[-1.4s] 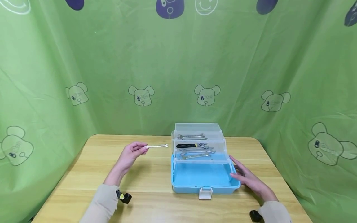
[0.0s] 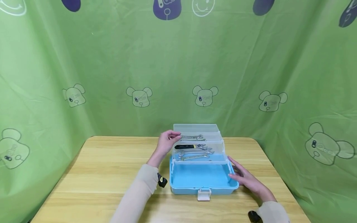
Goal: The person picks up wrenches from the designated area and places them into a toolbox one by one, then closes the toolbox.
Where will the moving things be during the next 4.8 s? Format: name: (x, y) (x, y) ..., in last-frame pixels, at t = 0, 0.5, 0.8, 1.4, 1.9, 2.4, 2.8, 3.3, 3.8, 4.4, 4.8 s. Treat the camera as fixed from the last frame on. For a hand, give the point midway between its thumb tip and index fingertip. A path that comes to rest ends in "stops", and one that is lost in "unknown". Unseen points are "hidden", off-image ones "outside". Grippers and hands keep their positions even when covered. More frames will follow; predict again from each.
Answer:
small silver wrench: (189, 136) (191, 137) (192, 137) (196, 137) (198, 138) (199, 139) stops
left hand: (190, 135) (196, 134) (198, 134) (200, 136) (200, 136) (199, 136) (197, 136) (180, 142) (182, 157) (180, 154) (177, 141)
right hand: (237, 164) (237, 163) (237, 163) (237, 163) (237, 164) (238, 164) (238, 164) (237, 164) (237, 163) (238, 161) (236, 144)

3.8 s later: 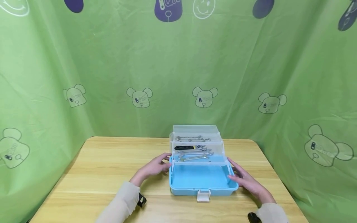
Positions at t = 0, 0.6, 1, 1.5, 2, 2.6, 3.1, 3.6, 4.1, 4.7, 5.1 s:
left hand: (181, 158) (180, 155) (176, 142) (179, 143) (180, 145) (179, 145) (179, 144) (179, 144) (179, 142) (179, 138) (179, 135)
right hand: (237, 165) (237, 163) (235, 145) (228, 145) (227, 145) (227, 146) (227, 145) (227, 145) (228, 144) (233, 139) (235, 135)

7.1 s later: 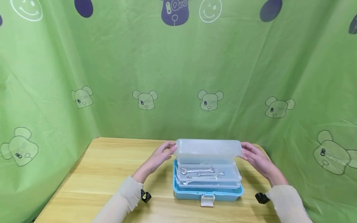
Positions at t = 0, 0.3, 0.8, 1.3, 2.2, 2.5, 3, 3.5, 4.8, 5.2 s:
blue toolbox with clear lid: (208, 171) (208, 173) (208, 174) (208, 175) (208, 176) (208, 176) (208, 175) (205, 170) (201, 160) (201, 161)
left hand: (186, 145) (186, 151) (185, 159) (186, 164) (186, 172) (186, 173) (188, 171) (187, 165) (189, 151) (189, 152)
right hand: (247, 147) (246, 151) (247, 158) (248, 163) (249, 172) (248, 171) (247, 170) (243, 164) (237, 156) (237, 156)

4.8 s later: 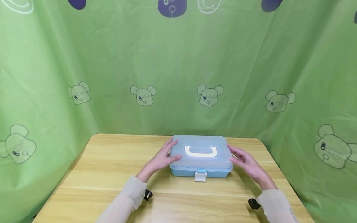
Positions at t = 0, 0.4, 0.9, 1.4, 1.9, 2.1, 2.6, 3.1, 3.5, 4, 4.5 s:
right hand: (237, 151) (237, 152) (229, 168) (215, 179) (214, 180) (214, 179) (214, 179) (215, 178) (215, 174) (214, 173) (215, 165)

